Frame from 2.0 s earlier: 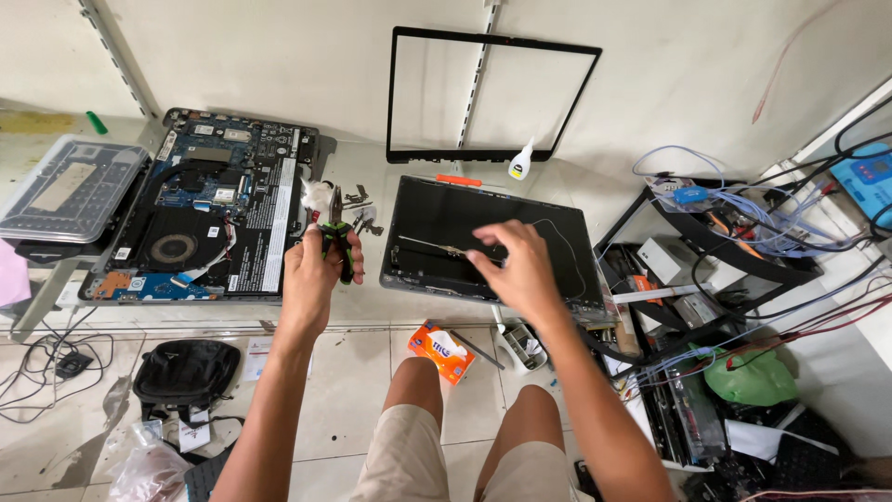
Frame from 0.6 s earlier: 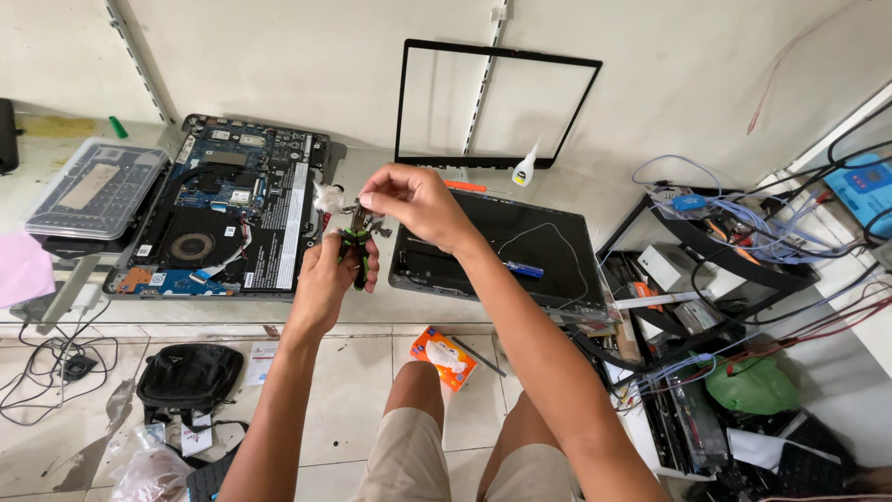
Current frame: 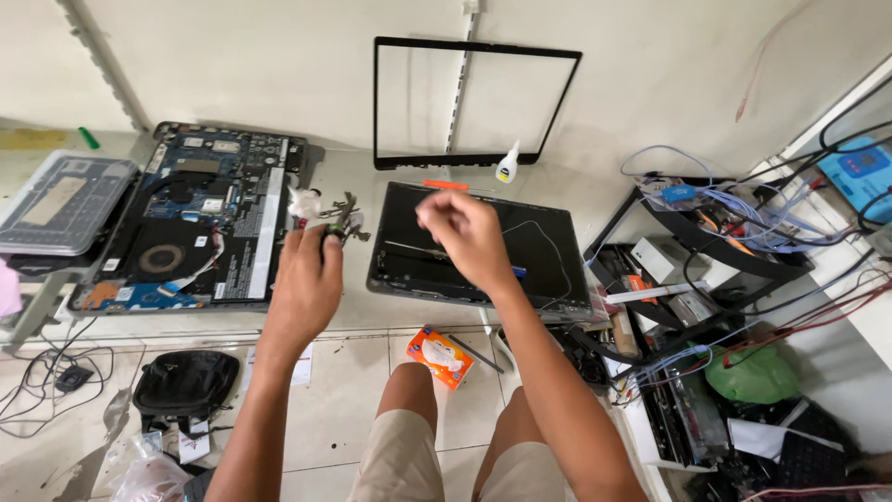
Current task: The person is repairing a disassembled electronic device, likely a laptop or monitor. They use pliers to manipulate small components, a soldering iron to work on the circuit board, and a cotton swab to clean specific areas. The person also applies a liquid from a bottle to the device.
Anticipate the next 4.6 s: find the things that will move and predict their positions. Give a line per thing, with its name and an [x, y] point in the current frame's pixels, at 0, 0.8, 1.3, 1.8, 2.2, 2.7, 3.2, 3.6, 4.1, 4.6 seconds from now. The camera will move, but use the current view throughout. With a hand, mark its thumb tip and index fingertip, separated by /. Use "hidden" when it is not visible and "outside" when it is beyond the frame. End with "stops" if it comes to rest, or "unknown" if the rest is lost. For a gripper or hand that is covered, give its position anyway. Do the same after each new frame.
green and black pliers: [336, 231] [365, 246] stops
white cotton wad: [304, 204] [304, 204] [304, 204] [304, 204] [307, 202] [304, 203] [392, 202] [430, 207] [441, 220] [438, 224]
left hand: [332, 236]/[330, 231] [362, 265]/[326, 249] [408, 279]/[403, 279] [357, 239]/[344, 255] [315, 223]/[312, 214] [292, 198]/[286, 199] [382, 210]/[378, 207] [415, 215]/[415, 198] [426, 229]/[424, 209] [426, 234]/[424, 217]
right hand: [422, 215]/[419, 213] [504, 279]/[501, 280] [497, 277]/[493, 277] [480, 278]/[475, 280] [471, 283]/[467, 285] [427, 248]/[423, 254] [407, 204]/[402, 203] [452, 208]/[447, 211] [468, 227]/[462, 219] [456, 237]/[448, 225]

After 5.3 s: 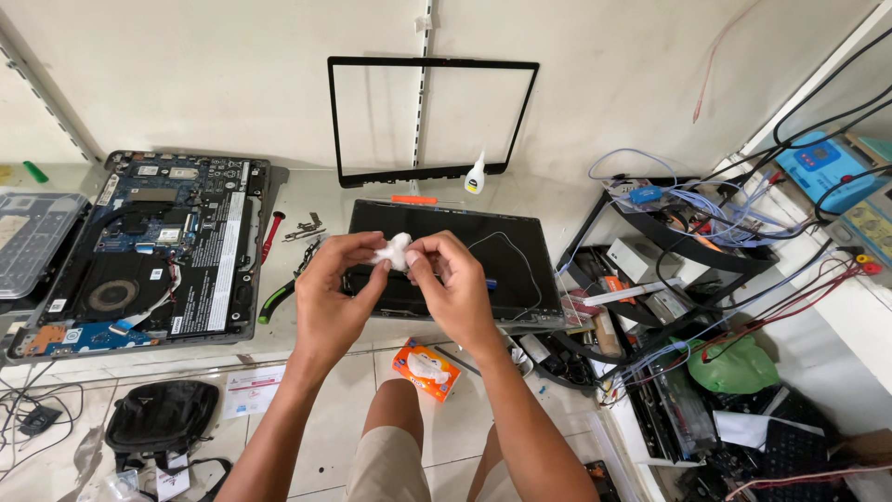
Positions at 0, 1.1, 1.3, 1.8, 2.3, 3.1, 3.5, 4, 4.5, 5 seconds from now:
white cotton wad: [394, 251] [355, 265] [311, 256] [297, 262] [281, 269] stops
tiny cotton tuft: hidden [382, 260] [392, 244] [372, 255] [382, 274] [403, 288] [412, 286] [412, 295] stops
left hand: [385, 261]/[376, 236] [372, 262]/[373, 258] [318, 253]/[318, 254] [328, 252]/[324, 242] [381, 281]/[379, 270] [401, 291]/[399, 284] [418, 302]/[410, 286] [417, 308]/[410, 299] [413, 308]/[410, 302] [420, 312]/[417, 304]
right hand: [413, 254]/[406, 254] [389, 253]/[384, 254] [393, 244]/[390, 242] [375, 253]/[372, 254] [387, 276]/[385, 274] [410, 287]/[403, 291] [422, 280]/[411, 282] [416, 291]/[411, 294] [422, 293]/[413, 295] [421, 297]/[415, 301]

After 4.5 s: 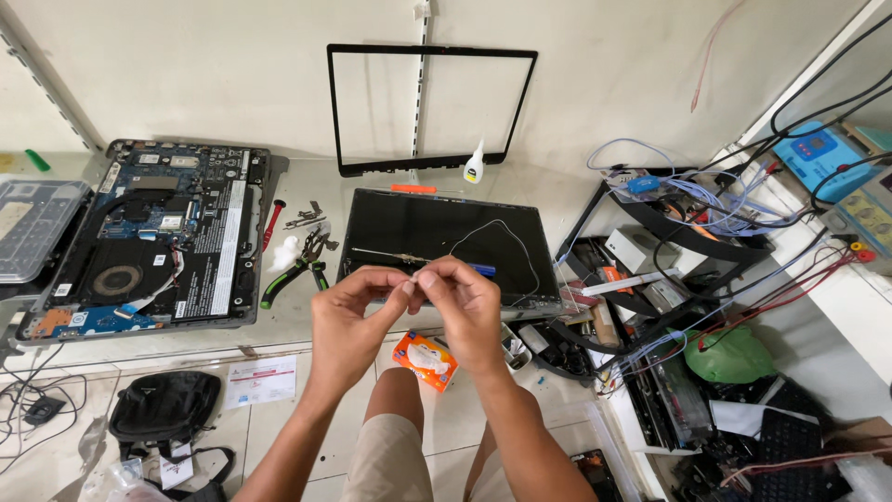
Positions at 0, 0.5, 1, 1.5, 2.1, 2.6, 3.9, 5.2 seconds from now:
tiny cotton tuft: [414, 280] [415, 281] [413, 287] hidden hidden hidden [420, 275] [435, 287]
left hand: [414, 290]/[411, 284] [421, 293]/[418, 286] [411, 301]/[411, 295] [392, 278]/[391, 274] [409, 285]/[409, 278] [385, 273]/[390, 275] [394, 282]/[398, 286] [418, 294]/[425, 288]
right hand: [423, 275]/[414, 277] [422, 279]/[416, 283] [420, 281]/[410, 290] [413, 272]/[406, 261] [420, 269]/[408, 265] [421, 274]/[417, 262] [429, 279]/[426, 274] [455, 293]/[451, 290]

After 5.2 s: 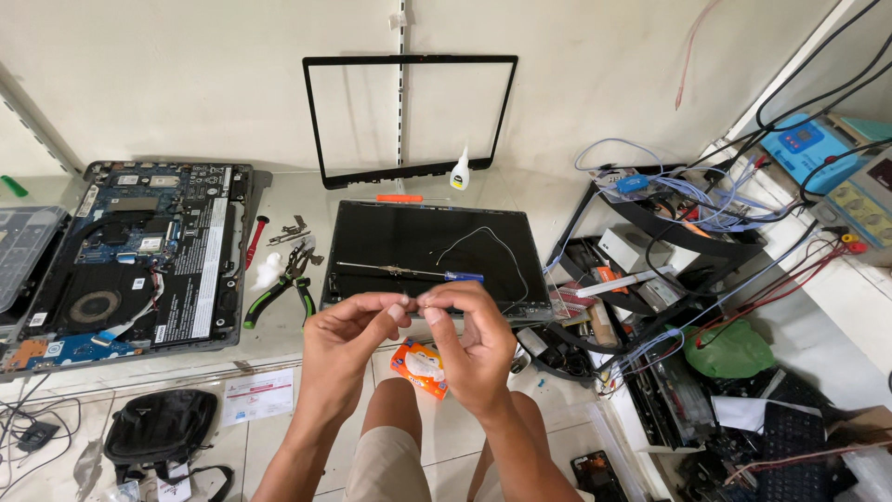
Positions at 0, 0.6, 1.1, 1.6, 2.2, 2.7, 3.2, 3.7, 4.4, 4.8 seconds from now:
tiny cotton tuft: [415, 303] [409, 306] [410, 313] [424, 322] [459, 321] [496, 322] [544, 318] hidden hidden hidden
left hand: [399, 310]/[407, 303] [403, 317]/[407, 308] [404, 322]/[409, 313] [418, 325]/[419, 338] [451, 321]/[452, 328] [468, 305]/[485, 330] [523, 292]/[537, 326] [521, 309]/[522, 300] [507, 310]/[508, 308] [506, 311]/[507, 309]
right hand: [434, 309]/[430, 305] [420, 311]/[419, 307] [420, 316]/[418, 312] [424, 334]/[436, 315] [468, 324]/[463, 328] [503, 325]/[499, 325] [550, 320]/[548, 320] [575, 305]/[574, 304] [541, 304]/[542, 304] [537, 305]/[541, 308]

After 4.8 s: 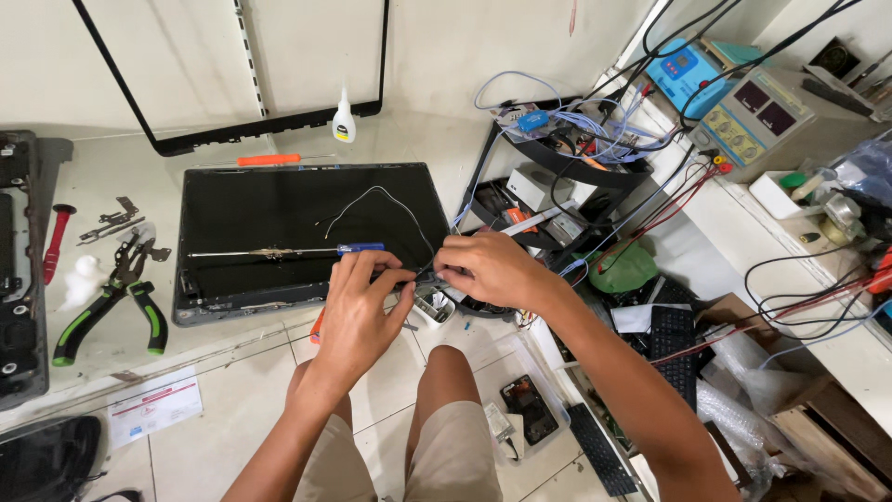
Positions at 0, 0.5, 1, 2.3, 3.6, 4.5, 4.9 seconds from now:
left hand: [408, 285]/[409, 282] [408, 285]/[407, 283] [410, 285]/[407, 283] [409, 286]/[410, 284] [419, 297]/[414, 283] stops
right hand: [442, 271]/[446, 273] [449, 274]/[448, 279] [461, 282]/[446, 281] [458, 275]/[450, 282] [440, 288]/[439, 278] stops

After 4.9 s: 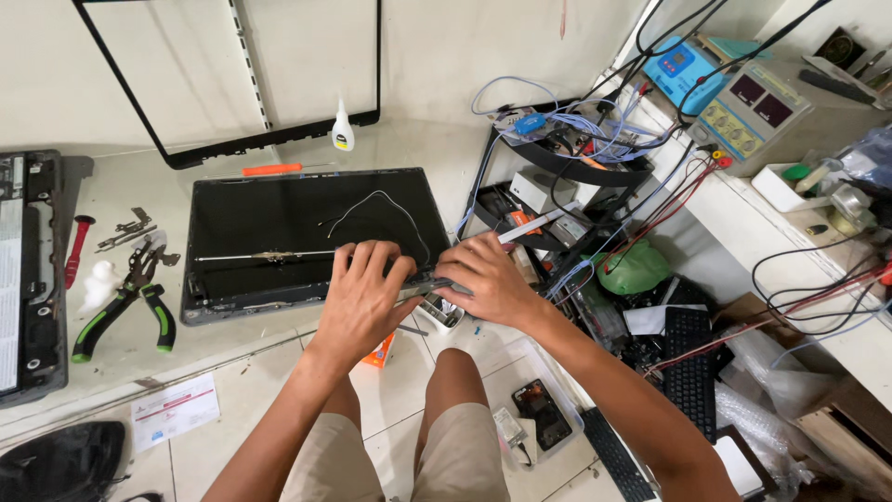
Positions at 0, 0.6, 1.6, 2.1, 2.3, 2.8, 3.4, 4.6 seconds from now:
right hand: [434, 285]/[436, 274] [431, 285]/[430, 277] [434, 286]/[435, 269] [433, 286]/[434, 275] [434, 287]/[435, 270] [433, 288]/[431, 277] [432, 286]/[433, 277] [452, 272]/[437, 274]

